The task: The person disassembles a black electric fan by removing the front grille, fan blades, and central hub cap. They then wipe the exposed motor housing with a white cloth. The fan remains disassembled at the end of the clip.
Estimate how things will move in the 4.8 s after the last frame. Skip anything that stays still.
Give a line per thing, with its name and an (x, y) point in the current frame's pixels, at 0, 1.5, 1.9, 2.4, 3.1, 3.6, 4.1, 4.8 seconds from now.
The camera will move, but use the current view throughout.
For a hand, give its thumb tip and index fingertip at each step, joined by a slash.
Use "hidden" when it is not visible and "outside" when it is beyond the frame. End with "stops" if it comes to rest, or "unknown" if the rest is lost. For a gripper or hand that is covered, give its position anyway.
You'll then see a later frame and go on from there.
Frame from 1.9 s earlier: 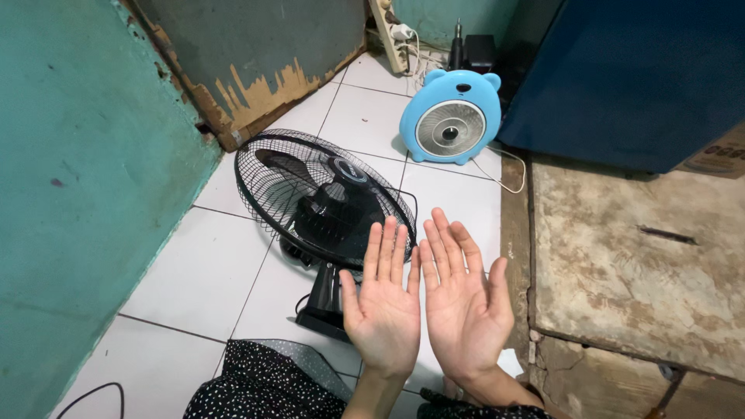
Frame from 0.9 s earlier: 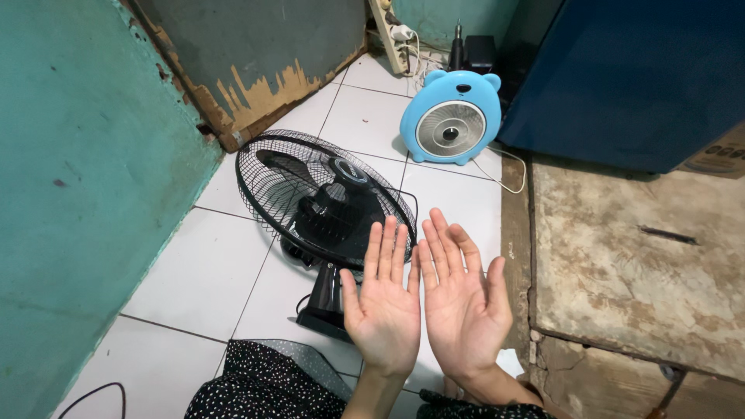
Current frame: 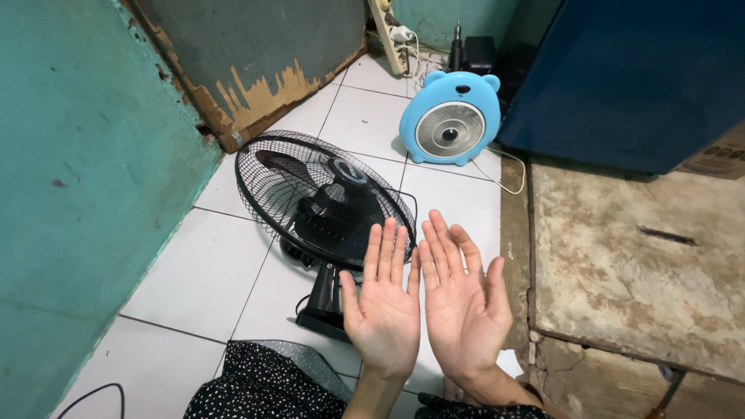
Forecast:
black electric fan: (328, 216) (328, 216) (328, 216) (332, 212) (367, 233) (375, 230) (379, 223) (384, 230)
right hand: (502, 255)/(454, 227) (492, 231)/(449, 214) (417, 211)/(420, 214) (412, 229)/(401, 239) (454, 254)/(443, 258) (467, 258)/(454, 261) (524, 292)/(521, 285) (638, 403)/(664, 395)

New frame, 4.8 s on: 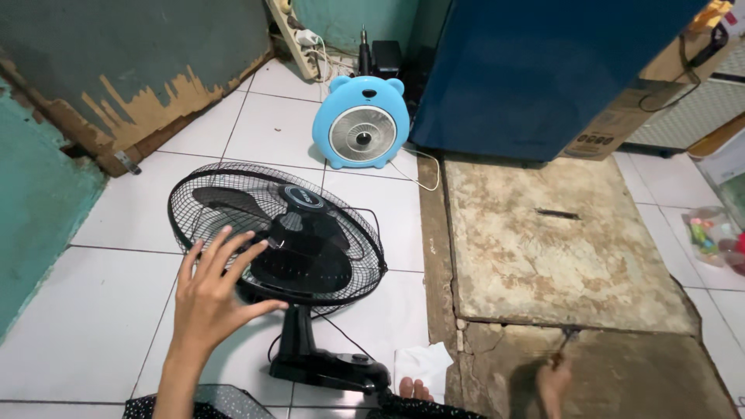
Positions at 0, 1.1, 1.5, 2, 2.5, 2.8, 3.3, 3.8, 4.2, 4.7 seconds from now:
black electric fan: (286, 241) (280, 242) (286, 207) (282, 237) (271, 281) (274, 289) (264, 269) (245, 283) (228, 293) (251, 282)
orange-handled screwdriver: (559, 354) (386, 234) (410, 219) (418, 215) (408, 208) (407, 205) (404, 211) (413, 228) (398, 282) (395, 276)
left hand: (286, 309)/(263, 246) (190, 217)/(178, 210) (163, 258)/(126, 189) (172, 322)/(128, 251) (138, 341)/(121, 293) (146, 360)/(117, 307) (108, 300)/(97, 246) (100, 352)/(79, 305) (82, 360)/(59, 302) (108, 355)/(75, 309)
right hand: (544, 349)/(562, 336) (384, 228)/(373, 245) (411, 202)/(393, 193) (408, 215)/(394, 201) (392, 219)/(379, 206) (391, 214)/(380, 204) (382, 220)/(369, 208) (392, 235)/(383, 235) (392, 298)/(384, 292) (390, 294)/(386, 283)

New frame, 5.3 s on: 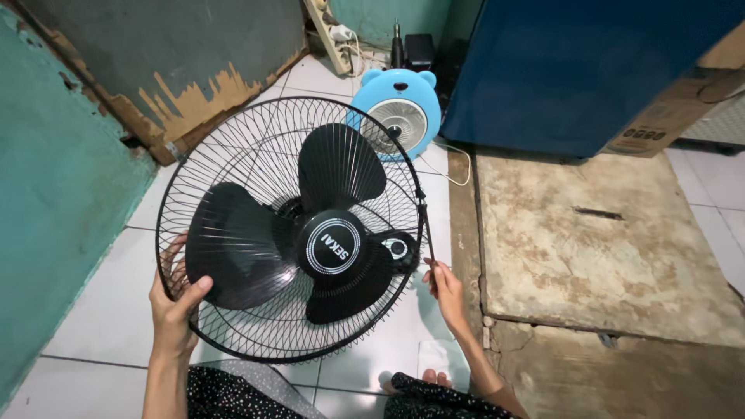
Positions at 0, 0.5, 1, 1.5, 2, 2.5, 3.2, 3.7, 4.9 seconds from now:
right hand: (438, 267)/(427, 261) (436, 277)/(438, 270) (439, 277)/(435, 271) (436, 277)/(426, 277) (433, 271)/(440, 274) (423, 276)/(432, 275) (427, 273)/(433, 277) (425, 274)/(430, 274) (433, 273)/(431, 270)

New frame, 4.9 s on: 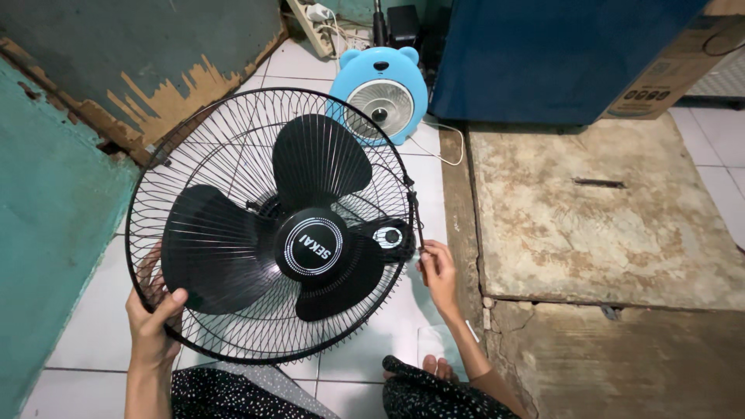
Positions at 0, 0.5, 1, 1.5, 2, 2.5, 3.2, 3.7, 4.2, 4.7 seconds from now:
orange-handled screwdriver: (421, 244) (427, 242) (557, 287) (559, 313) (550, 325) stops
left hand: (184, 291)/(166, 249) (180, 294)/(163, 254) (185, 291)/(165, 253) (191, 288)/(170, 244) (190, 289)/(168, 244) (197, 286)/(167, 241) (197, 287)/(166, 239) (195, 287)/(166, 239) (203, 285)/(171, 239) (194, 285)/(164, 238)
right hand: (425, 255)/(423, 253) (420, 255)/(435, 256) (552, 289)/(563, 293) (547, 313)/(559, 322) (513, 263)/(519, 257) (405, 201)/(409, 186) (414, 199)/(418, 188) (411, 191)/(415, 195) (395, 195)/(414, 165) (388, 185)/(403, 174)

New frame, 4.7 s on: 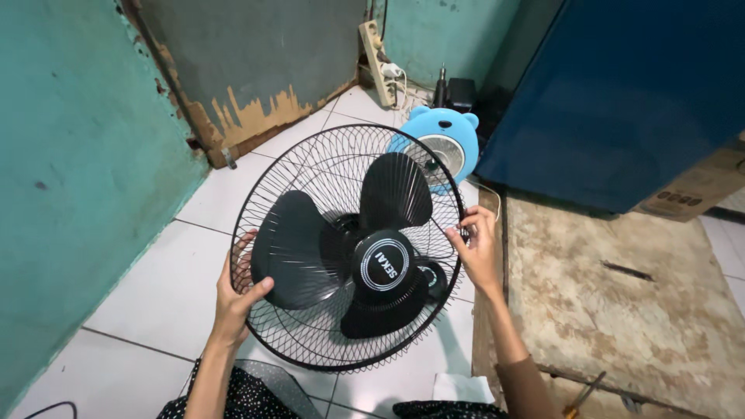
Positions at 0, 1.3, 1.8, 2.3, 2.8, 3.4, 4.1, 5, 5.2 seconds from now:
left hand: (273, 279)/(254, 233) (232, 250)/(243, 229) (230, 250)/(249, 231) (230, 248)/(246, 226) (229, 254)/(240, 231) (228, 255)/(241, 232) (230, 254)/(258, 237) (224, 257)/(244, 240) (231, 252)/(249, 237)
right hand: (447, 231)/(463, 225) (465, 213)/(461, 205) (465, 209)/(456, 206) (469, 218)/(457, 214) (467, 232)/(459, 221) (472, 243)/(458, 241) (468, 242)/(457, 235) (449, 240)/(467, 235) (456, 229)/(479, 222)

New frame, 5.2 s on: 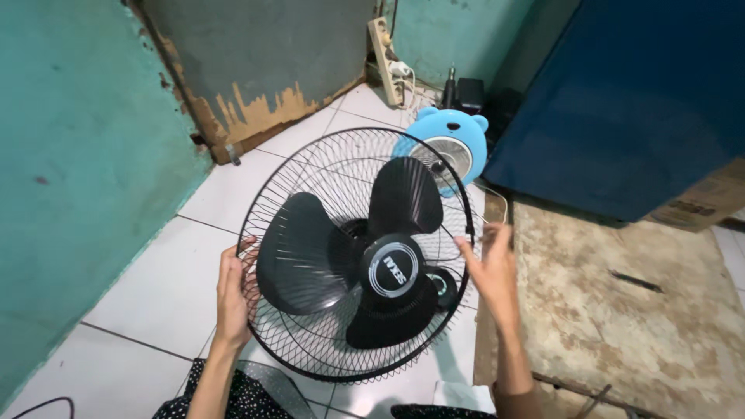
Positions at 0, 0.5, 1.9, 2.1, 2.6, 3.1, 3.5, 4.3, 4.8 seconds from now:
black electric fan: (374, 262) (375, 263) (354, 274) (344, 274) (349, 274) (350, 274) (347, 274) (347, 274) (356, 273)
orange-handled screwdriver: (592, 403) hidden (473, 318) (471, 313) (471, 314) (468, 309) (469, 308) stops
left hand: (235, 256)/(253, 241) (239, 256)/(256, 245) (246, 284)/(232, 234) (234, 286)/(218, 243) (236, 287)/(223, 237) (244, 285)/(226, 232) (239, 286)/(221, 240) (237, 288)/(219, 239) (249, 286)/(231, 235)
right hand: (462, 237)/(486, 230) (460, 170)/(450, 165) (475, 346)/(478, 337) (467, 332)/(470, 325) (467, 330)/(470, 323) (464, 325)/(466, 318) (470, 322)/(465, 318) (473, 320)/(474, 318) (472, 318)/(473, 316)

